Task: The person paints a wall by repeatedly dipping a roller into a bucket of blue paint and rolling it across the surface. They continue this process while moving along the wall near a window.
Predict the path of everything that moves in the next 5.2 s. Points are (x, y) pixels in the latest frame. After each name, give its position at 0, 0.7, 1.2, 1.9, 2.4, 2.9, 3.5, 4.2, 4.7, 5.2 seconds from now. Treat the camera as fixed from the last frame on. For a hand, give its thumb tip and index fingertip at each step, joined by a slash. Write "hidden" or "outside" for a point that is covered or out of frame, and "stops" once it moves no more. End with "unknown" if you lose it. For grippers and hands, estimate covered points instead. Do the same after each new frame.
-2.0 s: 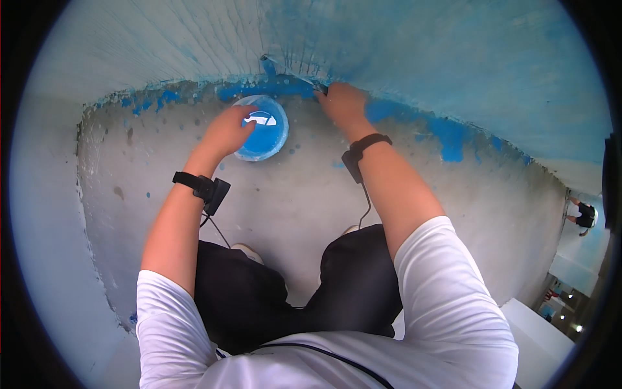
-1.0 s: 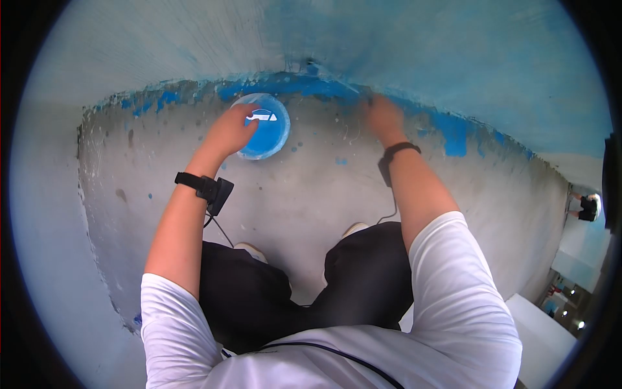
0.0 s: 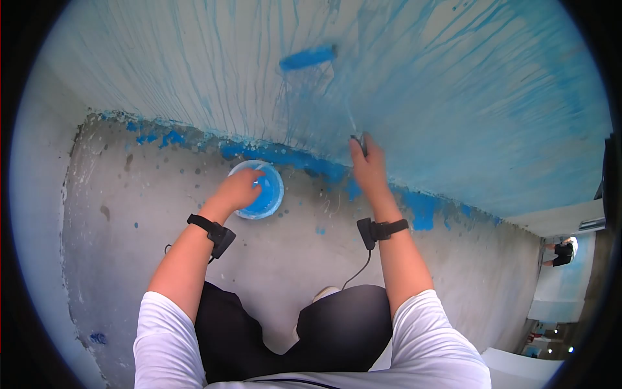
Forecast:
blue paint roller: (345, 99) (364, 134) (333, 94) (290, 181) (273, 195) (273, 192) (281, 188) (288, 186) (289, 180) (290, 180)
left hand: (256, 185)/(262, 174) (253, 188)/(259, 177) (245, 182)/(254, 165) (231, 176)/(233, 168) (236, 178)/(240, 169) (237, 177)/(244, 165) (245, 182)/(250, 170) (246, 181)/(250, 172) stops
right hand: (350, 140)/(355, 144) (364, 167)/(367, 171) (342, 135)/(351, 136) (323, 202)/(334, 206) (293, 205)/(299, 210) (296, 202)/(295, 201) (313, 200)/(315, 195) (315, 198)/(323, 199) (317, 197)/(327, 198) (320, 197)/(331, 198)

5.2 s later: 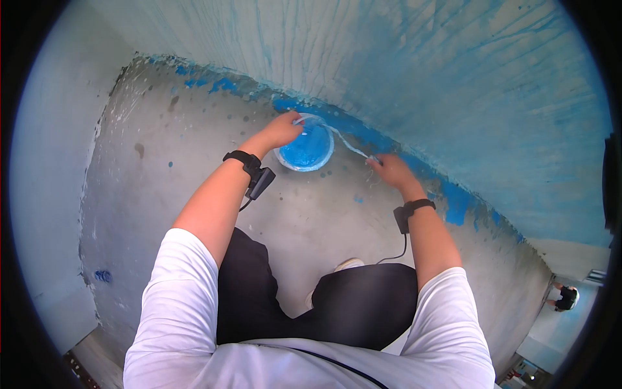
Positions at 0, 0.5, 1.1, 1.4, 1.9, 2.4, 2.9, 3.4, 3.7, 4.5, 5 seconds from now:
blue paint roller: (342, 139) (335, 161) (350, 143) (441, 93) (480, 88) (487, 79) (489, 172) (518, 217) (540, 229) hidden hidden
left hand: (299, 129)/(302, 125) (300, 129)/(302, 125) (299, 130)/(301, 124) (302, 128)/(302, 124) (302, 130)/(301, 127) (301, 130)/(301, 127) (282, 144)/(282, 131) (256, 238)/(272, 231) unknown
right hand: (369, 161)/(379, 165) (357, 167)/(363, 185) (378, 166)/(386, 170) (431, 129)/(432, 135) (463, 116)/(449, 121) (474, 117)/(463, 123) (482, 201)/(478, 204) (513, 256)/(508, 259) (532, 281)/(526, 284) unknown

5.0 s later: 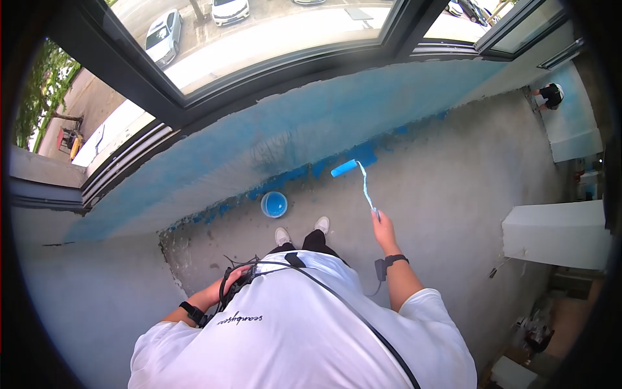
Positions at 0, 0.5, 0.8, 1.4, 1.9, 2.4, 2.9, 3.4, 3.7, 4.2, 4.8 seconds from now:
blue paint roller: (364, 185) (357, 170) (352, 158) (354, 157) (351, 159) (353, 162) (327, 144) (321, 138) (313, 149) (313, 154) (335, 187)
left hand: (250, 270)/(259, 269) (260, 261)/(268, 263) (270, 265)/(278, 267) (280, 264)/(287, 264) (281, 268)/(288, 266) (275, 272)/(282, 271) (240, 276)/(247, 276) (233, 272)/(238, 272) (240, 253)/(243, 252) (259, 224)/(261, 222) (268, 204)/(262, 202)
right hand: (373, 211)/(375, 217) (370, 192)/(372, 198) (367, 179)/(369, 185) (369, 176)/(370, 182) (366, 177)/(368, 184) (367, 181)/(368, 188) (332, 155)/(333, 166) (330, 147)/(332, 157) (320, 152)/(323, 161) (319, 162)/(322, 172) (344, 205)/(347, 209)

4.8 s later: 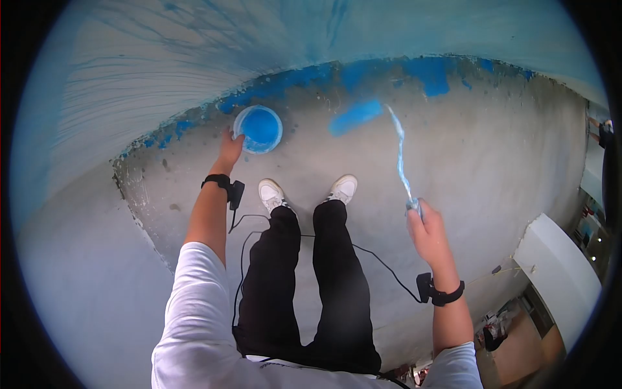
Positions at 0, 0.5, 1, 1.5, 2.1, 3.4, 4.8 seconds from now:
small bucket of blue paint: (259, 129) (247, 158) (208, 298) (197, 346) outside hidden outside
blue paint roller: (399, 151) (342, 212) (272, 325) outside outside hidden hidden
left hand: (241, 134)/(233, 127) (238, 169)/(242, 172) (202, 360)/(211, 351) outside unknown
right hand: (409, 211)/(411, 218) (379, 264)/(388, 262) (316, 360)/(336, 345) outside outside/(390, 376) unknown

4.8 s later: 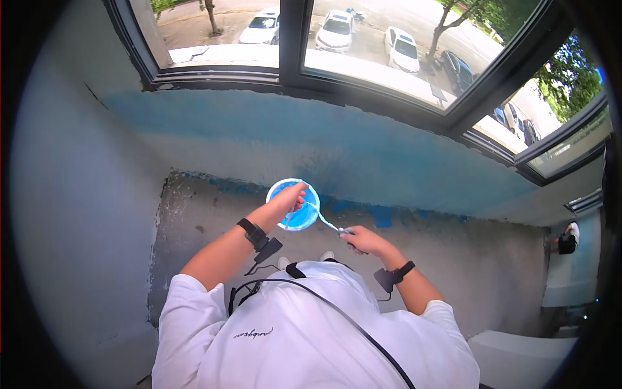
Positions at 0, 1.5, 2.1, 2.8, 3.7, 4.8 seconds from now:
small bucket of blue paint: (293, 204) (302, 218) (296, 232) (293, 244) (252, 253) (273, 270)
blue paint roller: (324, 220) (380, 174) (377, 173) (382, 175) (431, 175) (427, 180)
left hand: (307, 184)/(305, 195) (284, 211)/(289, 216) (288, 233)/(290, 237) (291, 247)/(293, 252) (231, 244)/(235, 252) (234, 275)/(247, 279)
right hand: (342, 236)/(344, 242) (380, 178)/(379, 180) (383, 178)/(380, 179) (386, 177)/(384, 179) (428, 183)/(428, 186) (428, 188)/(427, 189)

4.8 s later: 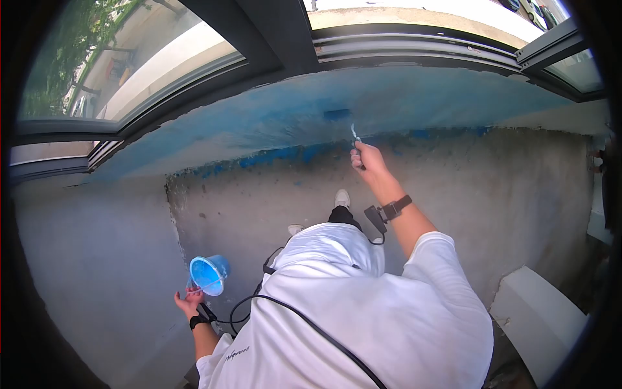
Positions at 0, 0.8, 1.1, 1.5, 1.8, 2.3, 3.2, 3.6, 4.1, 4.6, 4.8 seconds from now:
small bucket of blue paint: (209, 274) (224, 283) (223, 271) (216, 260) (212, 255) (213, 252) (217, 251) (265, 250) (289, 263) (270, 263) (262, 262)
blue paint roller: (353, 131) (340, 141) (313, 138) (316, 139) (315, 141) (321, 155) (279, 231) (305, 248) (313, 240) (306, 238) (306, 246)
left hand: (175, 290)/(185, 290) (196, 295)/(205, 294) (201, 284)/(209, 284) (198, 265)/(206, 266) (199, 263)/(205, 264) (197, 252)/(204, 256) (197, 246)/(203, 251) (235, 243)/(245, 249) (264, 257)/(274, 264) (260, 261)/(273, 266) (245, 259)/(259, 264)
right hand: (356, 143)/(354, 145) (353, 153)/(348, 161) (321, 148)/(320, 156) (327, 150)/(326, 157) (325, 148)/(324, 156) (331, 176)/(333, 181) (326, 263)/(335, 250) (341, 274)/(352, 265) (332, 261)/(344, 259) (353, 256)/(359, 247) (351, 262)/(354, 251)

